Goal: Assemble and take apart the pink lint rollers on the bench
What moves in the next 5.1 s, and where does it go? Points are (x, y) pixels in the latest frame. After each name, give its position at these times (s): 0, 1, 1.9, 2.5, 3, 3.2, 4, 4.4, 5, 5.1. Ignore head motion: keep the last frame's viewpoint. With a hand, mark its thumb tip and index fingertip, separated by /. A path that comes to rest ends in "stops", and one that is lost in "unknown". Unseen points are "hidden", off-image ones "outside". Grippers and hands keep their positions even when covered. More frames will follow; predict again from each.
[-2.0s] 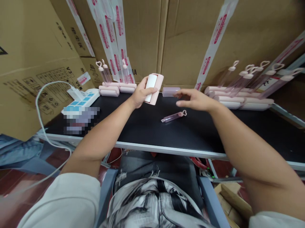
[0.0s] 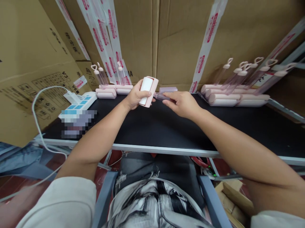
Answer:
pink lint roller head with white roll: (148, 92) (162, 71) (177, 71) (151, 84) (152, 83) (152, 83) (150, 85) (153, 84) (138, 91) (136, 92)
clear handle with heart loop: (163, 97) (174, 83) (174, 84) (167, 93) (168, 92) (167, 92) (166, 93) (163, 94) (161, 96) (162, 96)
translucent purple roller cover: (168, 90) (168, 90) (150, 76) (145, 81) (144, 79) (145, 81) (147, 85) (153, 81) (141, 92) (139, 93)
left hand: (154, 95)/(151, 82) (148, 80)/(149, 83) (146, 78)/(143, 82) (146, 90)/(144, 87) (146, 91)/(142, 83) (146, 93)/(142, 84) (150, 99)/(150, 88) (155, 98)/(157, 84) (157, 101)/(161, 96) (157, 102)/(162, 96)
right hand: (164, 102)/(161, 99) (174, 87)/(172, 84) (173, 87)/(172, 86) (168, 97)/(166, 93) (168, 97)/(167, 91) (167, 97)/(166, 91) (166, 98)/(165, 93) (163, 98)/(164, 98) (166, 94)/(164, 95) (167, 92)/(165, 98)

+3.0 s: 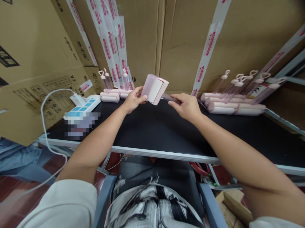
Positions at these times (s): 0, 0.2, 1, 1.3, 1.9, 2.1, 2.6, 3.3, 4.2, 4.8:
pink lint roller head with white roll: (158, 91) (158, 92) (157, 93) (160, 92) (146, 97) (144, 98) (136, 100) (127, 99) stops
clear handle with heart loop: (170, 98) (169, 99) (168, 99) (165, 100) (163, 102) (164, 102) (134, 85) (123, 84) stops
translucent purple roller cover: (150, 87) (150, 88) (152, 92) (158, 89) (146, 97) (144, 98) (137, 103) (129, 101) hidden hidden
left hand: (149, 97)/(146, 89) (149, 98)/(145, 89) (153, 104)/(152, 94) (158, 104)/(159, 91) (159, 107)/(163, 102) (159, 107)/(163, 102) (136, 93)/(137, 86) (127, 94)/(124, 92) (134, 90)/(134, 91) (141, 96)/(141, 97)
right hand: (169, 103)/(169, 97) (169, 103)/(168, 98) (168, 104)/(167, 99) (165, 104)/(166, 104) (168, 100)/(166, 101) (169, 99)/(167, 104) (170, 98)/(170, 94) (172, 98)/(172, 101) (231, 92)/(233, 87) (223, 101)/(227, 98)

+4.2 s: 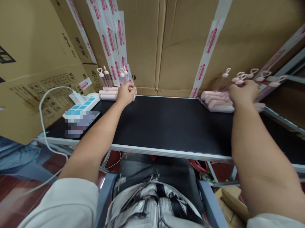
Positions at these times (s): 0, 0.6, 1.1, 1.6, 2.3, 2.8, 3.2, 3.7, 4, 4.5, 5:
translucent purple roller cover: (221, 108) (221, 110) (181, 92) (166, 91) (156, 97) (159, 97) stops
pink roller frame: (222, 103) (222, 104) (186, 88) (179, 86) (192, 85) (159, 93) (154, 99) (153, 99) (153, 101) (151, 95) (146, 94)
white adhesive roll: hidden hidden (182, 93) (171, 92) (179, 91) (147, 95) (146, 100) (146, 99) (146, 100) (145, 94) (139, 94)
clear purple handle tube: (232, 90) (231, 90) (206, 79) (191, 87) (203, 83) (173, 92) (167, 100) (165, 102) (164, 104) (164, 97) (160, 96)
pink heart loop cap: (238, 79) (237, 78) (224, 70) (207, 83) (220, 78) (190, 89) (179, 101) (176, 103) (175, 107) (176, 98) (178, 106)
left hand: (134, 88)/(134, 89) (141, 94)/(142, 95) (165, 108)/(162, 93) (166, 105)/(163, 93) (152, 101)/(150, 90) (158, 98)/(154, 95) (154, 101)/(151, 96) (154, 101)/(150, 96) (155, 102)/(151, 97) (153, 95)/(150, 94) (147, 95)/(144, 92)
right hand: (232, 90)/(233, 85) (223, 99)/(227, 96) (198, 79)/(199, 84) (192, 76)/(188, 89) (197, 75)/(198, 85) (182, 81)/(176, 95) (173, 91)/(175, 103) (171, 97)/(175, 105) (171, 102)/(174, 109) (170, 99)/(169, 98) (170, 110)/(176, 108)

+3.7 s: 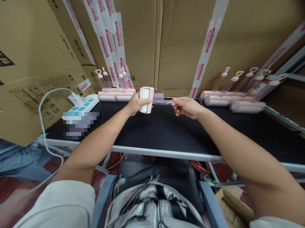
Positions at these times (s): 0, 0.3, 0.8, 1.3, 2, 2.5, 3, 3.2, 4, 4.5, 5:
pink roller frame: (150, 100) (151, 101) (149, 96) (144, 95) (147, 100) (147, 100) (147, 101) (147, 101) (151, 116) (154, 122) (155, 120)
white adhesive roll: (144, 100) (144, 101) (143, 95) (137, 95) (141, 98) (141, 98) (141, 99) (142, 100) (149, 109) (156, 113) (157, 111)
clear purple handle tube: (163, 103) (162, 105) (162, 98) (158, 97) (160, 105) (159, 104) (159, 106) (159, 107) (160, 127) (159, 135) (160, 133)
pink heart loop cap: (174, 103) (173, 107) (174, 98) (177, 106) (171, 111) (170, 111) (172, 106) (173, 108) (168, 108) hidden hidden
left hand: (152, 102)/(149, 97) (153, 103)/(149, 98) (151, 96)/(148, 94) (145, 95)/(142, 93) (149, 101)/(146, 96) (148, 101)/(146, 96) (149, 102)/(146, 96) (150, 103)/(147, 97) (157, 112)/(157, 106) (162, 120)/(162, 113) (163, 116)/(163, 111)
right hand: (169, 97)/(174, 105) (169, 102)/(173, 110) (168, 100)/(167, 98) (169, 110)/(175, 108) (171, 114)/(171, 112) (171, 112)/(174, 112) (170, 110)/(171, 110) (169, 112)/(173, 111) (167, 103)/(167, 102) (160, 117)/(164, 111) (163, 114)/(166, 108)

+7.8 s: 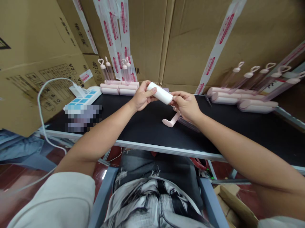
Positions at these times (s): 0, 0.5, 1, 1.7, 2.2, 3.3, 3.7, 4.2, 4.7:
pink roller frame: (174, 119) (174, 119) (174, 119) (174, 119) (174, 119) (174, 119) (174, 119) (169, 101) (168, 98)
white adhesive roll: (160, 93) (161, 96) (163, 101) (168, 97) (165, 96) (146, 97) (146, 98) (145, 92) (145, 92)
clear purple handle tube: (189, 125) (189, 125) (189, 125) (189, 125) (189, 125) (189, 125) (190, 126) (179, 106) (178, 102)
round pink roll end cap: hidden hidden (151, 102) (151, 106) (151, 109) stops
round pink roll end cap: hidden hidden hidden hidden (177, 97) (166, 109) (169, 107) stops
left hand: (160, 88)/(151, 87) (160, 93)/(150, 89) (158, 106)/(150, 99) (154, 107)/(151, 109) (157, 106)/(158, 95) (151, 94)/(144, 92) (151, 95)/(144, 89) (173, 96)/(163, 106) (176, 98)/(175, 100)
right hand: (171, 99)/(169, 97) (167, 100)/(167, 95) (171, 99)/(170, 97) (175, 94)/(176, 93) (173, 93)/(175, 92) (168, 112)/(165, 115) (175, 114)/(186, 116) (172, 114)/(179, 110) (172, 110)/(174, 108)

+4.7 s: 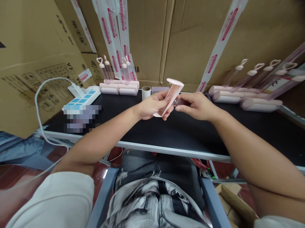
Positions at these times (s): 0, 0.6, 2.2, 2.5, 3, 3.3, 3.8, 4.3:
pink roller frame: (171, 98) (138, 66) (164, 92) (167, 96) (165, 95) (164, 95) stops
clear purple handle tube: (180, 102) (251, 49) (172, 100) (173, 100) (170, 95) (169, 92) stops
left hand: (178, 98)/(177, 99) (144, 60)/(152, 66) (159, 91)/(163, 86) (160, 94)/(164, 93) (155, 106)/(156, 109) (163, 100)/(162, 104) (162, 98)/(159, 102) (157, 90)/(152, 84)
right hand: (174, 110)/(175, 108) (232, 60)/(224, 69) (170, 103)/(174, 105) (170, 102)/(174, 104) (166, 96)/(170, 96) (166, 93)/(168, 95) (165, 92)/(167, 93) (168, 92)/(170, 92)

